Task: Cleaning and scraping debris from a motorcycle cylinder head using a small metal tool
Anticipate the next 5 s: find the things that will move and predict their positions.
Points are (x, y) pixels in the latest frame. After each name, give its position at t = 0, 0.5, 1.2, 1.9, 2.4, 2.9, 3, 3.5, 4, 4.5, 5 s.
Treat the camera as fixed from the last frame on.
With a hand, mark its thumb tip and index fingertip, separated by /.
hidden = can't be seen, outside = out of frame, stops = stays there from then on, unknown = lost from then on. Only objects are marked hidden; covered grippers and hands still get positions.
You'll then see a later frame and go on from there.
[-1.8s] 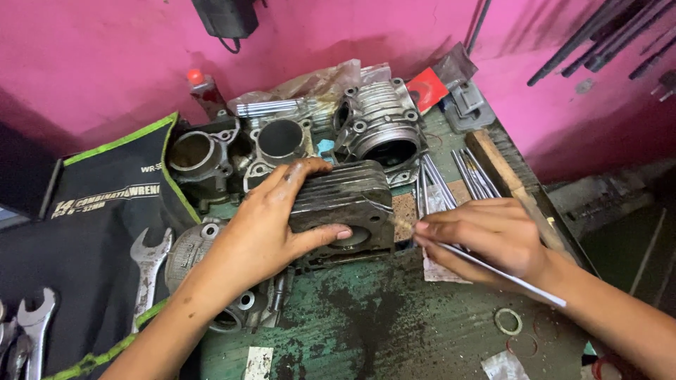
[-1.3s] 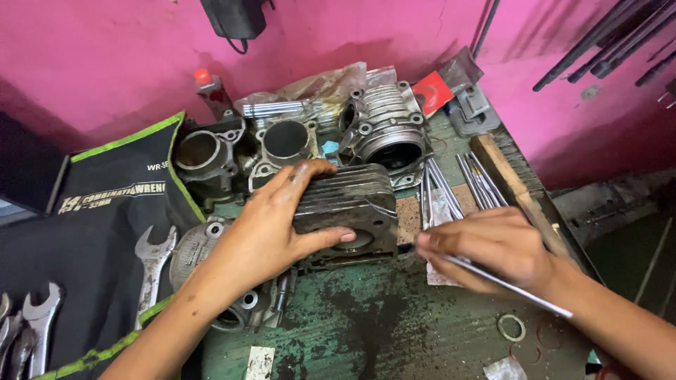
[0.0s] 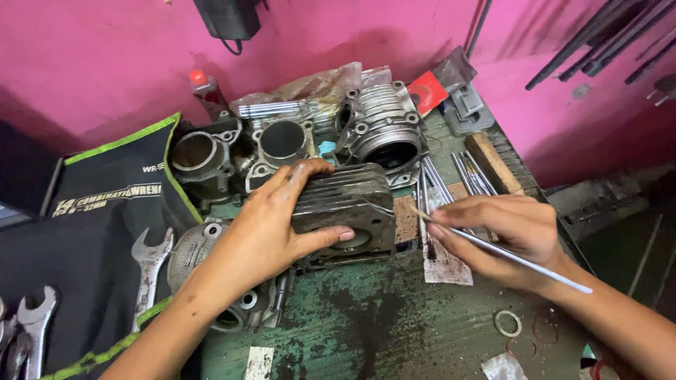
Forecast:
small silver-handled brush: (500, 250) (489, 262) (486, 258) (491, 259) (464, 280) (472, 279) (472, 276) (462, 283) (461, 290) (493, 271) (501, 280)
left hand: (350, 235)/(332, 172) (348, 234)/(330, 173) (349, 235)/(330, 173) (351, 233)/(331, 172) (350, 235)/(330, 172) (351, 237)/(333, 174) (351, 236)/(332, 174) (350, 235)/(330, 173) (353, 239)/(333, 175) (352, 264)/(346, 179) (342, 253)/(318, 178)
right hand: (431, 236)/(437, 222) (421, 255)/(433, 245) (416, 248)/(428, 241) (422, 243)/(429, 232) (414, 253)/(423, 250) (418, 261)/(425, 249) (419, 253)/(424, 247) (413, 263)/(417, 248) (414, 262)/(422, 266) (434, 239)/(445, 235) (433, 254)/(450, 252)

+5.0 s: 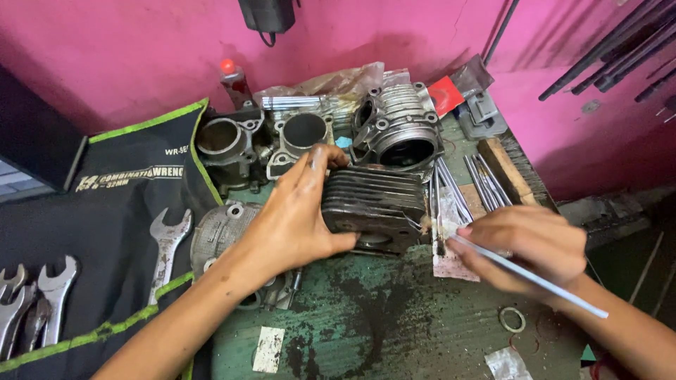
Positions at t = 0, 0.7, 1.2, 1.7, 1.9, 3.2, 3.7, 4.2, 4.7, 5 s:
dark finned motorcycle cylinder head: (373, 209) (362, 214) (397, 230) (385, 230) (370, 238) (358, 227) stops
small silver-handled brush: (518, 269) (522, 228) (526, 201) (536, 178) (534, 185) (437, 175) (443, 178) (436, 183) (445, 173) (445, 173)
left hand: (362, 240)/(344, 166) (346, 258)/(337, 168) (368, 269)/(372, 188) (389, 252)/(360, 199) (393, 240)/(363, 167) (356, 281)/(353, 167) (359, 276)/(354, 166) stops
right hand: (452, 243)/(468, 242) (461, 216)/(471, 211) (470, 186)/(474, 178) (482, 165)/(488, 153) (477, 173)/(482, 160) (406, 177)/(409, 173) (413, 175)/(417, 176) (410, 183)/(414, 181) (420, 172)/(423, 170) (419, 171)/(425, 173)

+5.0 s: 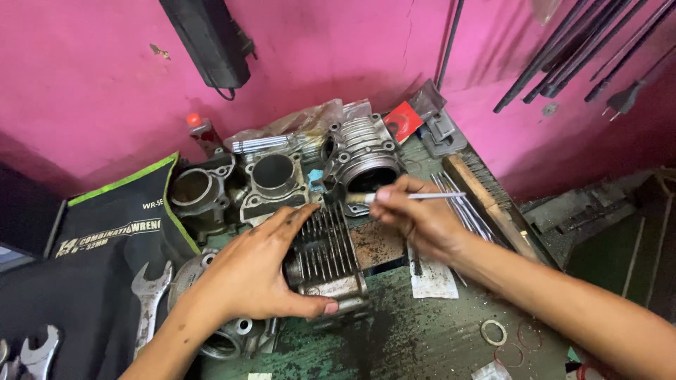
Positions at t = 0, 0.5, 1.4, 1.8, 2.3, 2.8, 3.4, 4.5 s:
right hand: (382, 198)/(387, 199) (375, 205)/(379, 203) (384, 196)/(390, 197) (375, 209)/(378, 206) (385, 198)/(389, 197) (380, 205)/(386, 203) (380, 204)/(388, 201) (390, 200)/(395, 196)

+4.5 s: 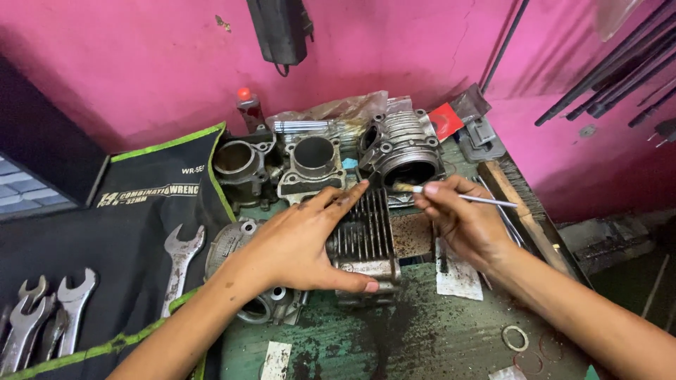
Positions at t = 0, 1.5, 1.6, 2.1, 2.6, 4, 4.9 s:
right hand: (429, 194)/(434, 191) (432, 193)/(436, 191) (419, 205)/(425, 204) (429, 193)/(434, 190) (423, 201)/(428, 199) (420, 203)/(424, 201) (425, 197)/(428, 194)

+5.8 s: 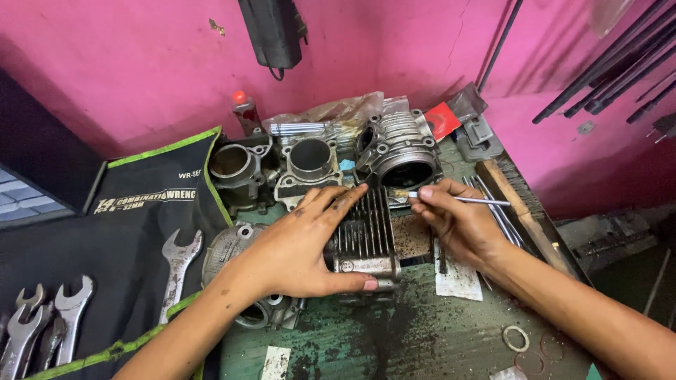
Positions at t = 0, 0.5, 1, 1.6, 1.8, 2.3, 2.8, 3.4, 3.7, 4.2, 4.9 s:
right hand: (422, 196)/(427, 193) (418, 204)/(421, 199) (416, 207)/(419, 203) (416, 207)/(418, 203) (423, 196)/(425, 194) (420, 200)/(422, 195) (416, 206)/(419, 202) (416, 206)/(418, 202) (416, 208)/(418, 203) (416, 205)/(418, 202) (418, 202)/(420, 198)

